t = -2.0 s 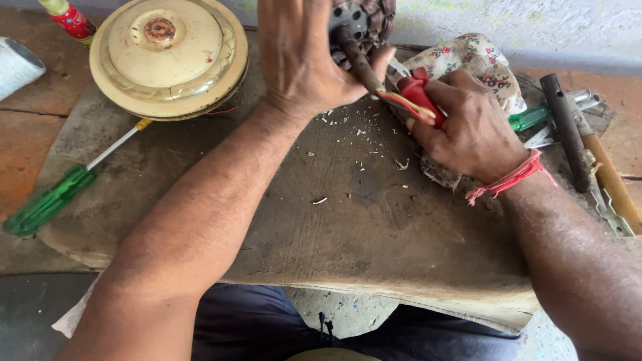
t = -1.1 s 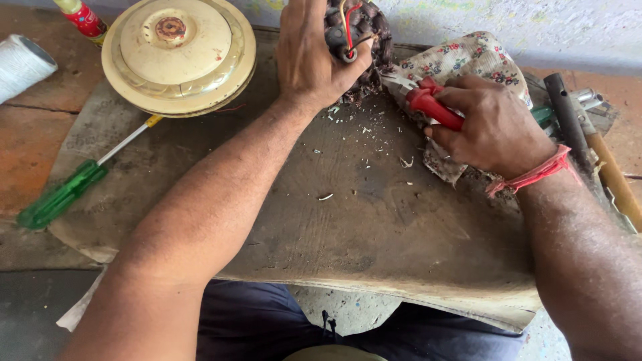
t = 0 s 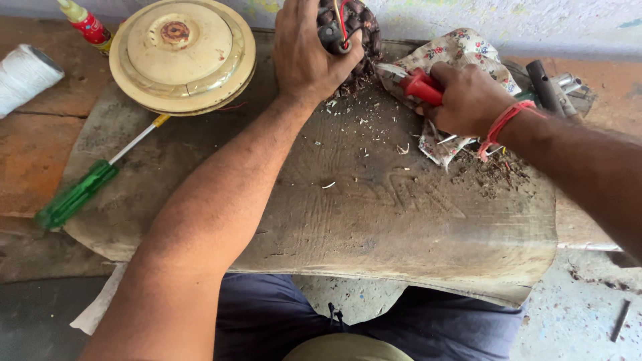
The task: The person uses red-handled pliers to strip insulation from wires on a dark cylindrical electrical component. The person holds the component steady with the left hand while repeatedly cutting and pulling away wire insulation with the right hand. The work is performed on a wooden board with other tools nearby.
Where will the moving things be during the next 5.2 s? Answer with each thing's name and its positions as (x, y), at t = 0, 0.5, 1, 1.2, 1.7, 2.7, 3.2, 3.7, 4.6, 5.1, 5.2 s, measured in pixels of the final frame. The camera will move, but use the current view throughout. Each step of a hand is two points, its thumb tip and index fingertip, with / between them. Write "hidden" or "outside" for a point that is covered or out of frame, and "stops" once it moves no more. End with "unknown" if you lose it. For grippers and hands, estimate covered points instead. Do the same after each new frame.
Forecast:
red-handled pliers: (419, 86) (417, 93) (402, 97) (405, 96) (410, 88) (401, 99) (402, 98) (407, 97) (411, 99) (412, 96) (415, 94)
left hand: (357, 36)/outside (357, 37)/outside (371, 48)/outside (370, 49)/outside (349, 29)/outside (377, 40)/outside (347, 36)/outside (352, 36)/outside (355, 38)/outside (357, 39)/outside (361, 39)/outside
right hand: (429, 109)/(436, 89) (418, 115)/(434, 89) (393, 127)/(412, 113) (396, 131)/(424, 106) (433, 121)/(437, 94) (394, 129)/(415, 125) (403, 132)/(408, 109) (410, 132)/(423, 112) (407, 128)/(419, 111) (407, 125)/(433, 98) (411, 124)/(438, 103)

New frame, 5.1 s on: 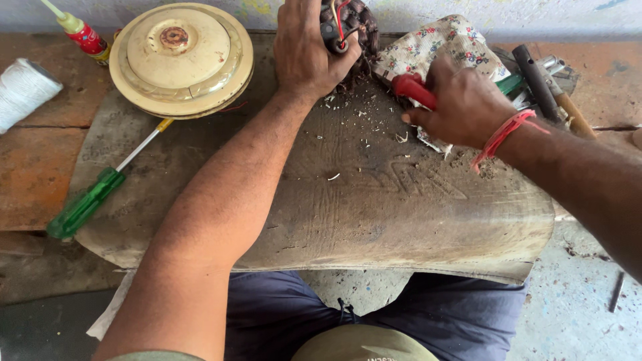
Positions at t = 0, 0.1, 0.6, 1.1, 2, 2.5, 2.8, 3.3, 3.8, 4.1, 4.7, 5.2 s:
dark cylindrical motor stator with wires: (345, 38) (346, 35) (343, 41) (346, 40) (346, 33) (341, 45) (349, 50) (353, 54) stops
red-handled pliers: (410, 88) (413, 87) (416, 84) (414, 90) (409, 88) (410, 85) (423, 89) (449, 95) (432, 34) (416, 47) (412, 54) (430, 74)
left hand: (354, 36)/outside (358, 36)/outside (350, 35)/outside (355, 37)/outside (368, 39)/outside (344, 30)/(335, 12) (352, 30)/(337, 26) (359, 36)/(343, 20) (356, 35)/(339, 12) (356, 37)/(339, 16) (360, 37)/(342, 22) (360, 34)/(338, 14)
right hand: (408, 117)/(431, 90) (411, 116)/(435, 94) (438, 110)/(437, 87) (423, 113)/(431, 87) (428, 114)/(429, 97) (433, 112)/(433, 83) (431, 121)/(435, 90) (447, 112)/(457, 111) (448, 53)/(450, 16) (455, 49)/(446, 3) (432, 62)/(454, 31) (430, 97)/(444, 92)

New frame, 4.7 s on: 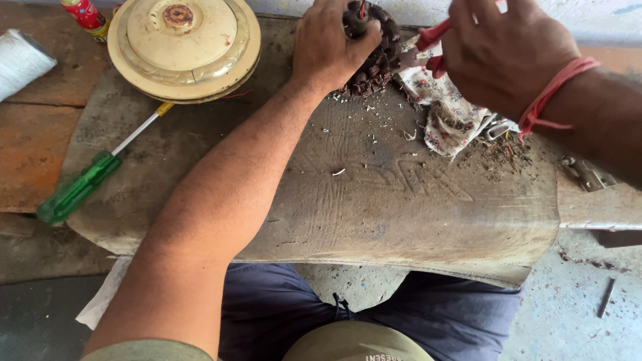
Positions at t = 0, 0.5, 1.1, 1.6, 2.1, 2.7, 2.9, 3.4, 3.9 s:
dark cylindrical motor stator with wires: (366, 47) (367, 46) (370, 47) (373, 39) (372, 38) (375, 39) (378, 38) (371, 41) (369, 43)
red-handled pliers: (431, 50) (445, 72) (465, 87) (467, 96) (450, 94) (425, 97) (423, 98) (437, 107) (442, 98)
left hand: (375, 27)/(357, 10) (376, 25)/(353, 1) (396, 30)/outside (404, 44)/outside (414, 59)/outside (424, 69)/outside (422, 67)/outside (389, 43)/outside (394, 41)/outside
right hand: (452, 60)/(479, 28) (444, 96)/(457, 92) (469, 119)/(496, 80) (474, 119)/(488, 118) (451, 119)/(466, 111) (418, 124)/(444, 120) (419, 127)/(446, 128) (437, 140)/(445, 124) (437, 128)/(450, 116)

